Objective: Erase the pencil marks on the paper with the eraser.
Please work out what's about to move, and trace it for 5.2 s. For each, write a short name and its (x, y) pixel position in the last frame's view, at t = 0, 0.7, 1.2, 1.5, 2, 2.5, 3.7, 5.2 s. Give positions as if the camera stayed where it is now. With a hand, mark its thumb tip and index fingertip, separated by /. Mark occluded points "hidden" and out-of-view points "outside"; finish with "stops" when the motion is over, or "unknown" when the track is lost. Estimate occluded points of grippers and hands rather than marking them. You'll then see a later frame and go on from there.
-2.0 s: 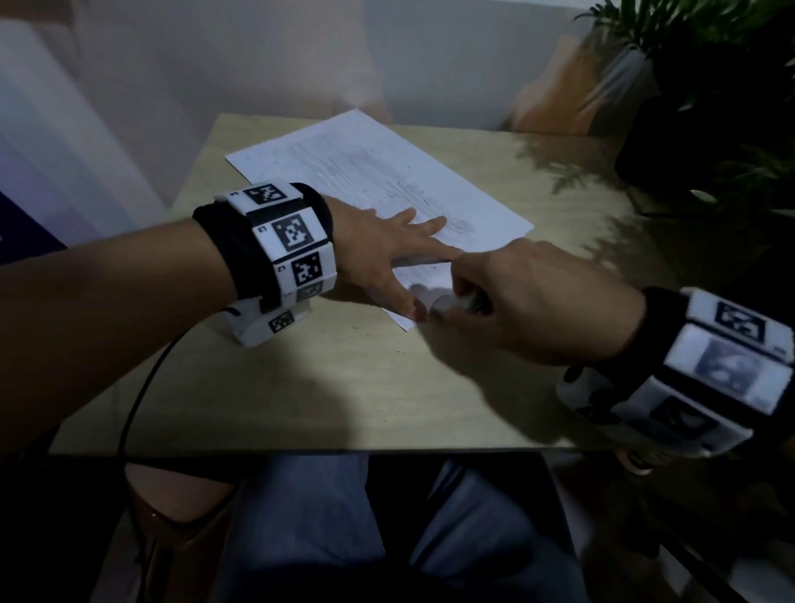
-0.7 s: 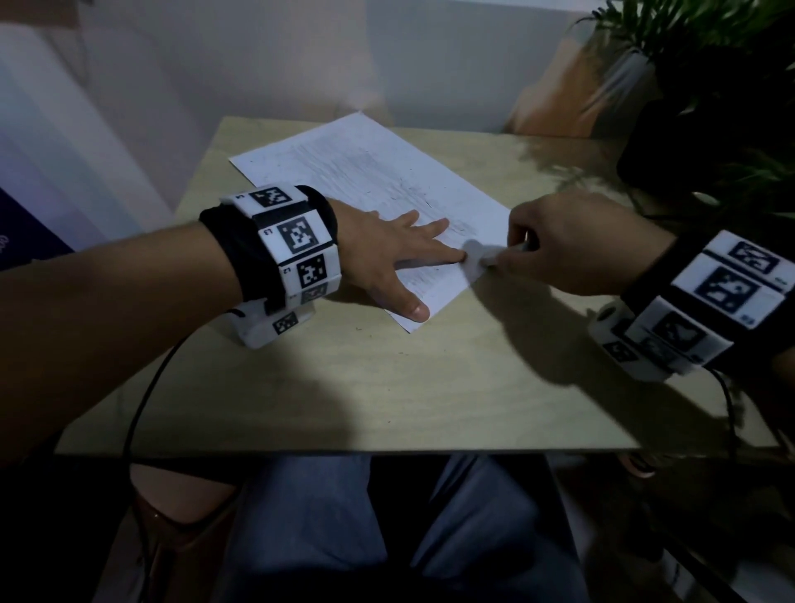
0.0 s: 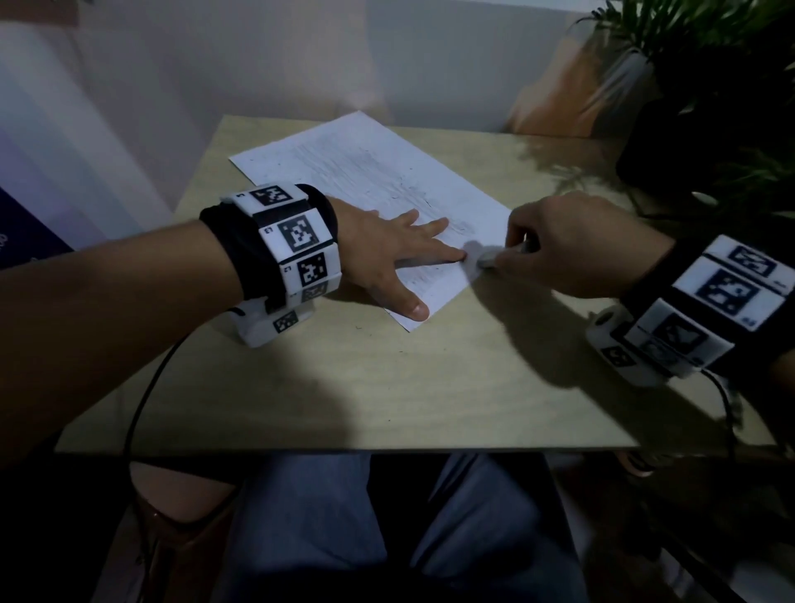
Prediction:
small white eraser: (496, 256) (471, 264) (491, 259) (471, 282) (493, 259) (487, 273) (492, 268) (504, 250)
left hand: (426, 310)/(460, 247) (425, 312)/(461, 247) (430, 302)/(458, 253) (429, 303)/(461, 246) (428, 304)/(462, 248) (426, 306)/(460, 250) (426, 307)/(460, 249) (426, 293)/(457, 242)
right hand: (482, 255)/(514, 250) (466, 263)/(489, 257) (480, 258)/(502, 252) (461, 286)/(488, 273) (478, 257)/(513, 255) (471, 276)/(509, 272) (481, 269)/(515, 266) (491, 251)/(519, 254)

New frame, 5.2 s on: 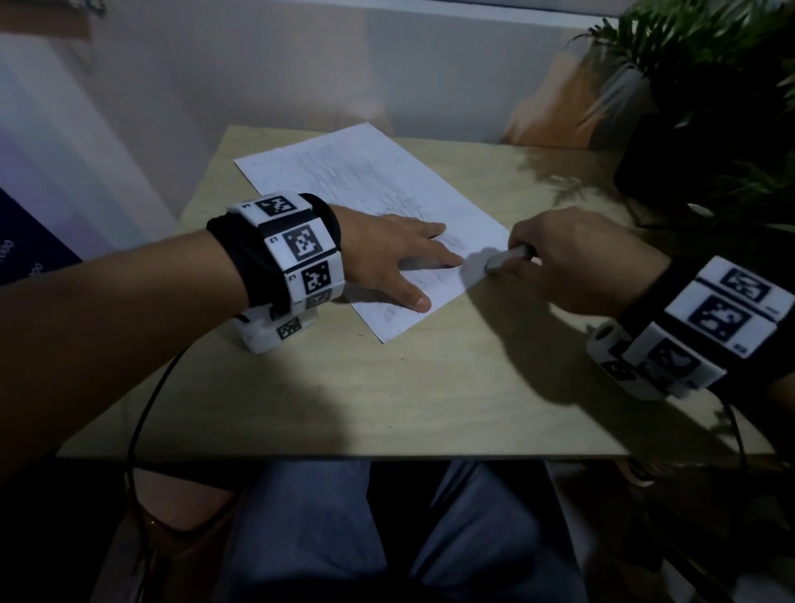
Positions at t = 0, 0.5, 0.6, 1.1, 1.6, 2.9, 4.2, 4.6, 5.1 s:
small white eraser: (504, 259) (502, 266) (532, 244) (530, 243) (512, 248) (467, 244) (452, 265) (473, 247) (474, 256)
left hand: (427, 301)/(457, 251) (426, 302)/(457, 254) (425, 304)/(456, 254) (427, 304)/(457, 254) (427, 304)/(456, 250) (425, 306)/(431, 229) stops
right hand: (491, 260)/(519, 263) (500, 264)/(524, 271) (530, 242)/(554, 252) (532, 233)/(539, 237) (510, 234)/(525, 242) (462, 238)/(471, 232) (449, 259)/(466, 260) (460, 245)/(488, 245) (463, 256)/(484, 253)

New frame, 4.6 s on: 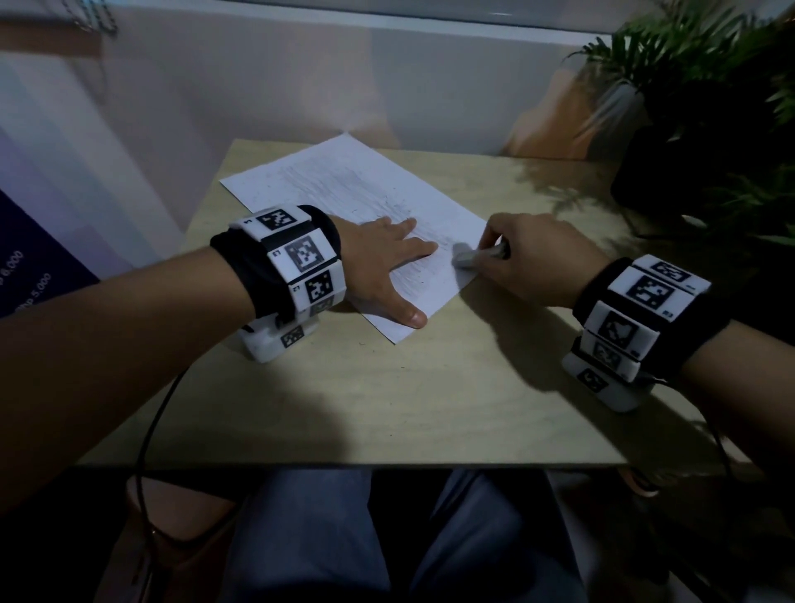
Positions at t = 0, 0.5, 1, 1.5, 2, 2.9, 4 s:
small white eraser: (472, 257) (473, 266) (476, 248) (474, 247) (462, 257) (472, 236) (445, 269)
right hand: (460, 256)/(487, 255) (462, 266)/(483, 263) (465, 246)/(485, 248) (460, 246)/(487, 238) (453, 258)/(472, 253) (464, 235)/(486, 235) (443, 262)/(464, 263)

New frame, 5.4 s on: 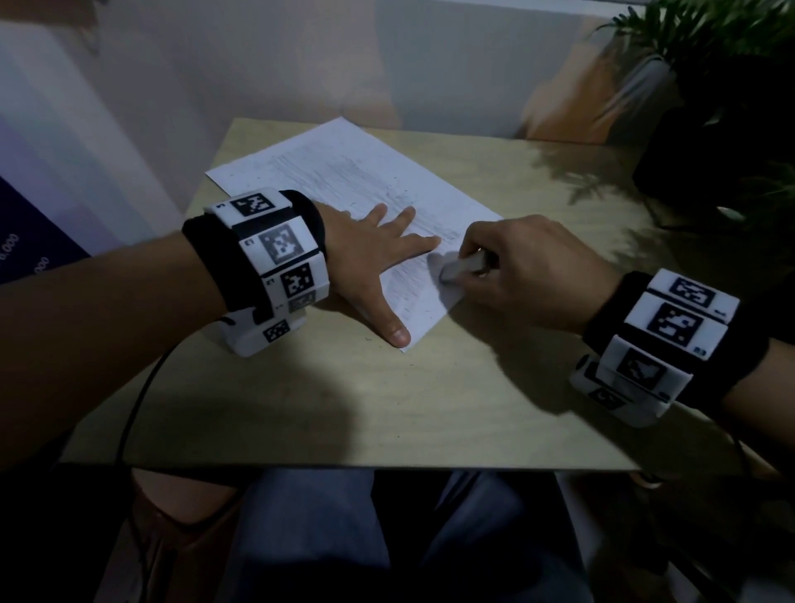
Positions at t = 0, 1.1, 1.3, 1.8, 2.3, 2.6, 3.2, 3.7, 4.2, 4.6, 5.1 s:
small white eraser: (462, 266) (426, 296) (430, 288) (426, 308) (435, 285) (423, 293) (417, 301) (456, 260) (453, 262) (454, 257) (465, 248)
left hand: (404, 341)/(433, 233) (395, 346)/(433, 236) (395, 345)/(433, 234) (393, 346)/(432, 234) (395, 346)/(432, 235) (410, 338)/(435, 235) (412, 339)/(437, 236) (412, 334)/(433, 234) (423, 315)/(422, 222) stops
right hand: (454, 270)/(474, 268) (418, 300)/(437, 295) (422, 294)/(447, 288) (424, 315)/(448, 310) (423, 293)/(458, 284) (420, 297)/(427, 286) (413, 304)/(427, 300) (441, 262)/(462, 259) (444, 267)/(472, 259) (442, 259)/(468, 255) (454, 250)/(475, 247)

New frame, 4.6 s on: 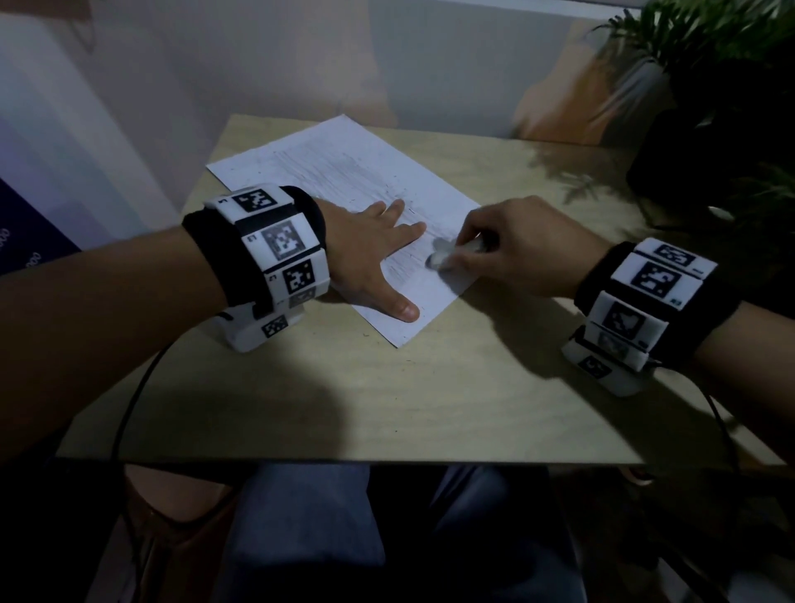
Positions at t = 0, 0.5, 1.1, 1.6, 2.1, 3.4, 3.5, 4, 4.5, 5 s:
small white eraser: (451, 255) (462, 246) (475, 232) (463, 240) (483, 225) (444, 253) (459, 237) (448, 249) (422, 273) (406, 285)
left hand: (421, 315)/(417, 221) (417, 315)/(417, 221) (417, 314)/(417, 221) (417, 314)/(417, 221) (418, 315)/(418, 222) (419, 314)/(417, 223) (419, 314)/(417, 222) (396, 328)/(418, 220) (403, 334)/(426, 227) (349, 282)/(418, 236)
right hand: (439, 257)/(465, 253) (451, 247)/(472, 245) (457, 228)/(494, 236) (450, 239)/(480, 245) (462, 221)/(497, 227) (443, 242)/(451, 244) (457, 225)/(466, 232) (434, 242)/(454, 249) (415, 263)/(417, 265) (392, 282)/(392, 289)

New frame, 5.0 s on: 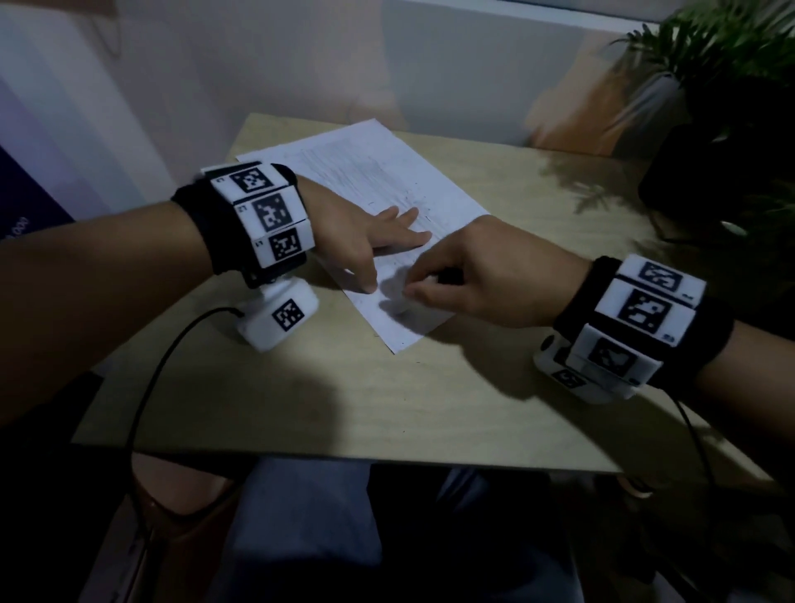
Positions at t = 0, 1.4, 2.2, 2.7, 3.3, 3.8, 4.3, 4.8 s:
small white eraser: (420, 287) (426, 310) (450, 255) (425, 274) (438, 263) (439, 277) (441, 271) (429, 279)
left hand: (361, 283)/(431, 239) (382, 286)/(423, 232) (406, 314)/(413, 223) (412, 327)/(420, 230) (409, 324)/(420, 227) (410, 325)/(419, 225) (412, 325)/(418, 224) (419, 328)/(425, 233)
right hand: (406, 284)/(406, 291) (412, 308)/(421, 317) (433, 253)/(467, 254) (421, 271)/(439, 265) (423, 266)/(446, 256) (426, 280)/(453, 278) (426, 276)/(451, 272) (417, 282)/(447, 282)

